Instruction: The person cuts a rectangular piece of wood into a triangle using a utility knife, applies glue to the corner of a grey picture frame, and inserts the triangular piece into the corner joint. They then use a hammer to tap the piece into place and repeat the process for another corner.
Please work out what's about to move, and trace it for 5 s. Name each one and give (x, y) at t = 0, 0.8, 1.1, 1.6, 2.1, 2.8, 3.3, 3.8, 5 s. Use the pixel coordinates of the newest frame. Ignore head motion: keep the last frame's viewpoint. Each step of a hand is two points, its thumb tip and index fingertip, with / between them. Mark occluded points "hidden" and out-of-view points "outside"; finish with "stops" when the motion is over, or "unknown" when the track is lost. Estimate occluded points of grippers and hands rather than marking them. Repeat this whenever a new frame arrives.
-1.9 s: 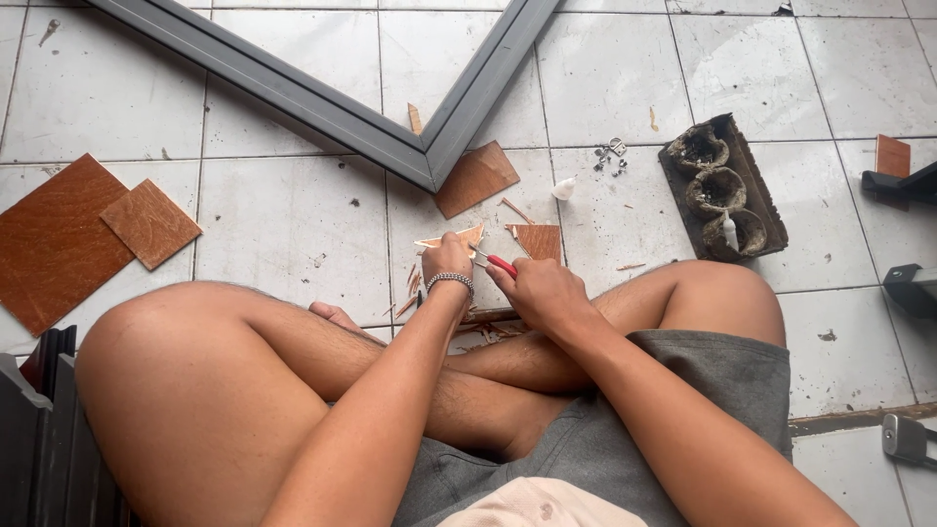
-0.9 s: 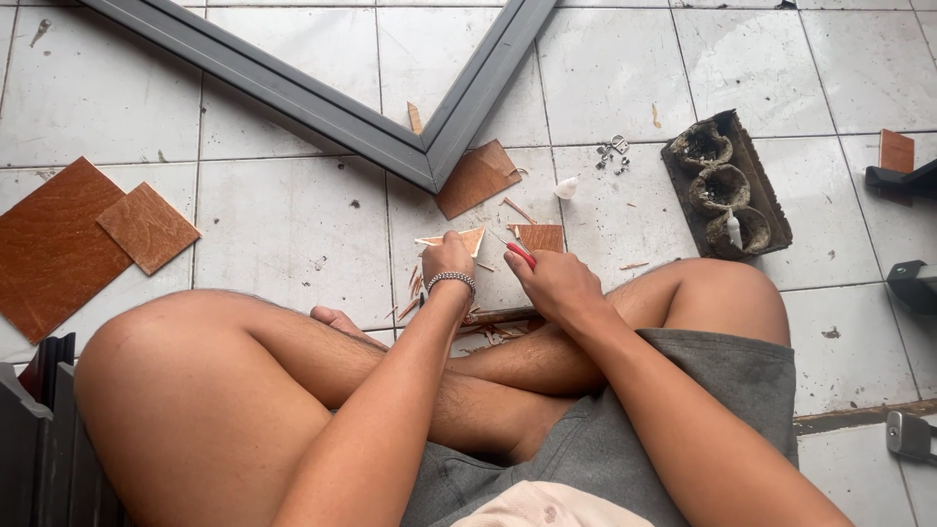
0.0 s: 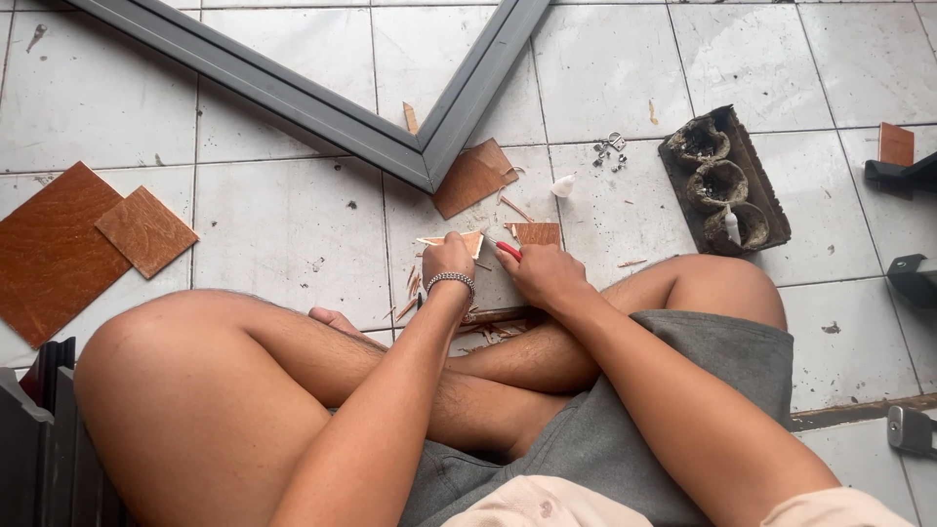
triangular plywood piece: (463, 243) (475, 230) (486, 226) (474, 206) (495, 199) (422, 149) (408, 136) (414, 142) (414, 142)
red utility knife: (507, 249) (533, 217) (565, 205) (541, 222) (503, 276) stops
small white glue bottle: (562, 186) (562, 186) (562, 186) (562, 186) (562, 186) (552, 177) (483, 169) (477, 164) (489, 176)
left hand: (461, 241)/(460, 256) (469, 224)/(472, 245) (487, 218)/(474, 237) (462, 199)/(453, 203) (482, 210)/(459, 198) (386, 145)/(388, 140) (474, 157)/(468, 147) (472, 179)/(486, 151) (497, 189)/(488, 168)
right hand: (503, 254)/(525, 274) (521, 220)/(525, 251) (539, 208)/(546, 211) (518, 224)/(525, 232) (552, 199)/(557, 207) (546, 179)/(556, 180) (472, 172)/(477, 186) (486, 146)/(489, 136) (475, 190)/(475, 191)

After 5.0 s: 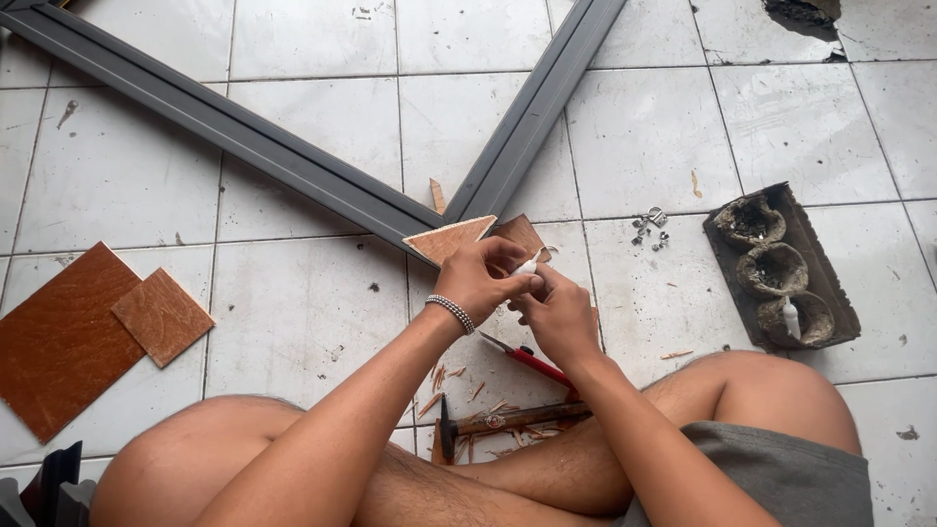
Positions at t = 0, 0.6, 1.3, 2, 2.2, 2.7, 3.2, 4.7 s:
triangular plywood piece: (448, 240) (462, 245) (464, 249) (481, 247) (496, 298) (474, 323) (469, 322) (487, 308)
red utility knife: (533, 362) (533, 362) (533, 362) (533, 362) (531, 361) (518, 337) (507, 340) (551, 368)
small white glue bottle: (527, 269) (516, 279) (537, 267) (594, 272) stops
left hand: (536, 286)/(525, 259) (448, 258)/(444, 236) (453, 252)/(449, 241) (465, 257)/(466, 249) (480, 311)/(480, 302) (461, 334)/(461, 320) (454, 332)/(455, 319) (478, 299)/(473, 288)
right hand: (513, 287)/(512, 286) (500, 292)/(504, 281) (522, 273)/(526, 266) (595, 308)/(608, 291) (552, 385)/(554, 365) (521, 369)/(522, 377) (511, 369)/(524, 379) (578, 303)/(565, 337)

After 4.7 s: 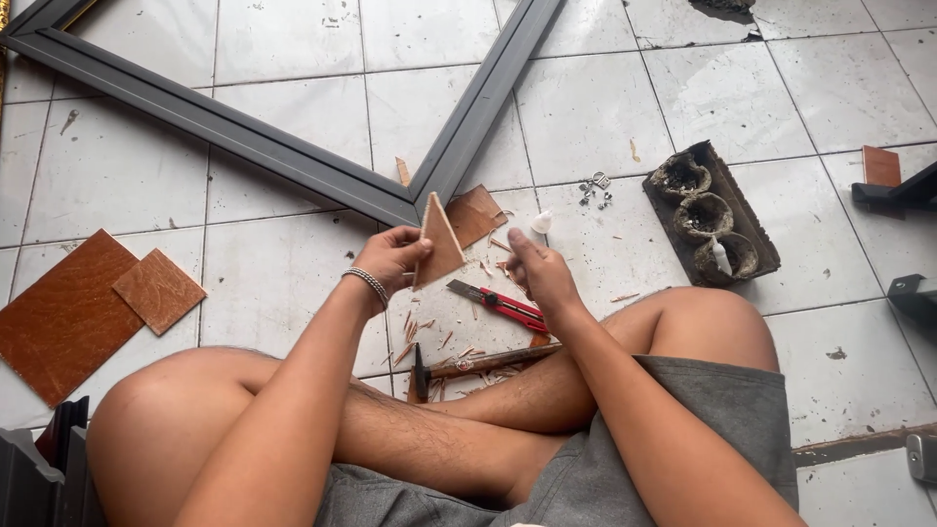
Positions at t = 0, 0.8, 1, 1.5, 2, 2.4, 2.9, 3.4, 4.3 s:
triangular plywood piece: (438, 246) (454, 258) (456, 252) (446, 220) (468, 228) (410, 200) (421, 209) stops
small white glue bottle: (542, 222) (542, 222) (542, 222) (542, 222) (541, 222) (549, 224) (502, 220) (484, 220) (476, 224)
left hand: (433, 244)/(429, 238) (448, 240)/(465, 263) (468, 230)/(472, 240) (438, 205)/(451, 223) (471, 238)/(475, 225) (415, 222)/(396, 193) (434, 203)/(402, 176) (406, 222)/(403, 200) (410, 223)/(408, 192)
right hand: (513, 235)/(508, 270) (466, 265)/(460, 227) (510, 236)/(521, 210) (430, 315)/(424, 251) (538, 224)/(523, 237) (542, 232)/(557, 224) (489, 218)/(501, 219) (465, 220)/(467, 218) (460, 217)/(465, 225)

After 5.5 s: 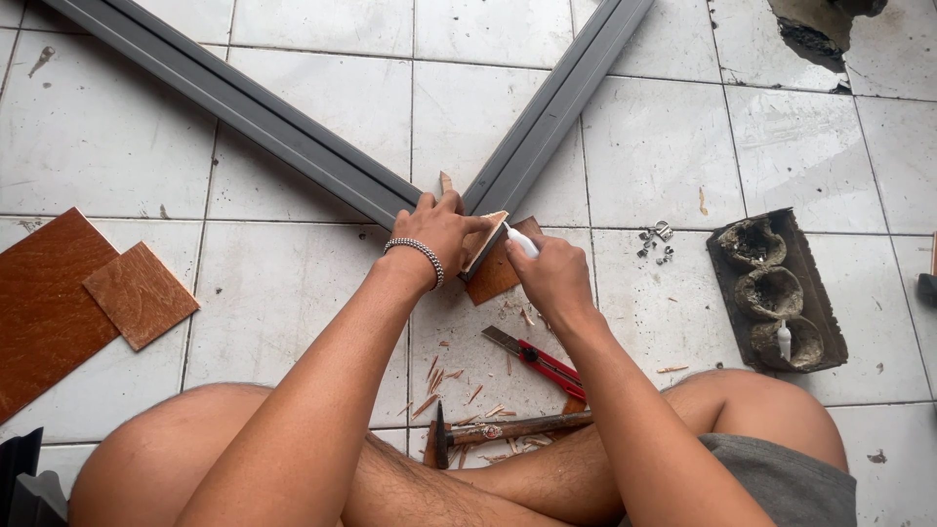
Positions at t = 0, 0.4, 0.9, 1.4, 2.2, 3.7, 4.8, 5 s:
small white glue bottle: (521, 243) (519, 241) (512, 249) (508, 256) (497, 273) (431, 269) (451, 275) (456, 277)
left hand: (464, 254)/(484, 227) (465, 254)/(487, 225) (463, 254)/(484, 227) (465, 257)/(486, 227) (468, 258)/(487, 227) (415, 234)/(434, 243) stops
right hand: (508, 245)/(519, 253) (509, 245)/(513, 268) (500, 253)/(509, 282) (493, 263)/(508, 289) (486, 281)/(498, 306) (420, 280)/(440, 285) (438, 287)/(458, 299) (444, 289)/(463, 303)

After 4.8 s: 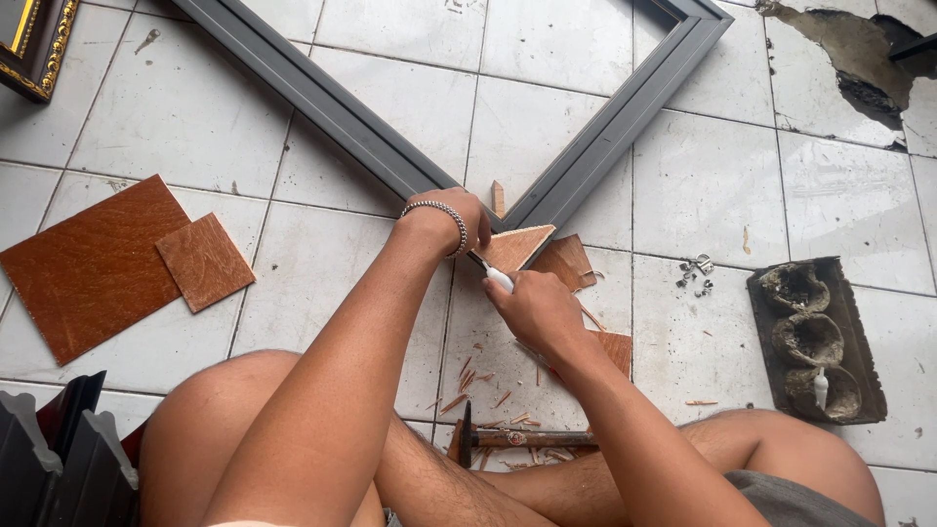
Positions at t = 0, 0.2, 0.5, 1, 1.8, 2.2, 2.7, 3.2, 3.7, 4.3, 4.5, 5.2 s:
triangular plywood piece: (514, 247) (515, 249) (515, 250) (511, 251) (494, 246) (488, 247) (508, 248) (514, 250) (515, 243) (520, 246) (519, 246) (498, 242)
small white glue bottle: (499, 278) (503, 281) (519, 293) (668, 293) (657, 267) (657, 267) (657, 267) (657, 267) (657, 267) (675, 258) (633, 241) (515, 211)
left hand: (469, 236)/(486, 246) (469, 235)/(487, 248) (472, 237)/(488, 250) (468, 227)/(483, 232) (436, 204)/(449, 191) (445, 206)/(454, 195) (471, 228)/(451, 195) (473, 226)/(454, 199) (519, 299)/(510, 249) (500, 332)/(486, 291) (510, 319)/(496, 258) (530, 324)/(511, 262)
right hand: (489, 287)/(504, 302) (494, 289)/(508, 306) (508, 298)/(518, 314) (652, 299)/(665, 286) (469, 255)/(507, 206) (451, 240)/(508, 184) (496, 268)/(564, 223) (528, 284)/(586, 234) (702, 273)/(672, 311) (666, 263)/(682, 265) (618, 247)/(633, 239) (526, 208)/(513, 198)

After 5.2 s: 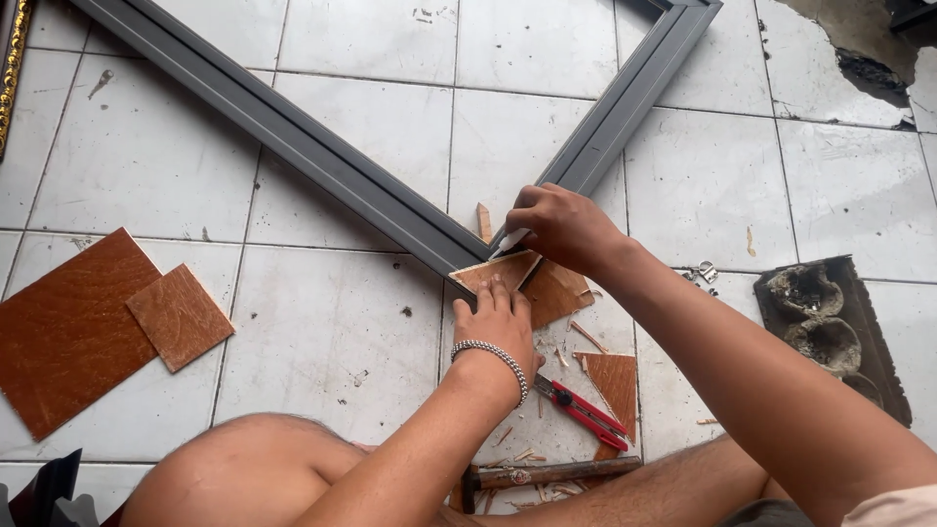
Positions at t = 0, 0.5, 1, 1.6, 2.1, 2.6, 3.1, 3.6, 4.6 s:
triangular plywood piece: (498, 274) (496, 274) (499, 273) (505, 276) (502, 275) (513, 274) (513, 274) (523, 263) (508, 264)
small white glue bottle: (512, 239) (508, 241) (519, 238) (575, 255) (661, 327) (680, 342) stops
grey picture frame: (274, 126) (274, 126) (274, 126) (274, 126) (274, 126) (290, 129) (280, 119) (272, 100) (272, 100)
left hand: (537, 358)/(513, 293) (536, 357)/(516, 293) (536, 357)/(518, 294) (538, 349)/(521, 293) (538, 365)/(543, 321) (457, 257)/(474, 301) (465, 246)/(447, 265) (475, 226)/(460, 257) (440, 236)/(439, 253)
right hand: (524, 236)/(509, 228) (525, 232)/(501, 230) (536, 233)/(513, 229) (576, 267)/(571, 248) (649, 345)/(656, 323) (707, 347)/(669, 385) (543, 320)/(528, 318) (485, 308)/(499, 298) (484, 242)/(538, 242)

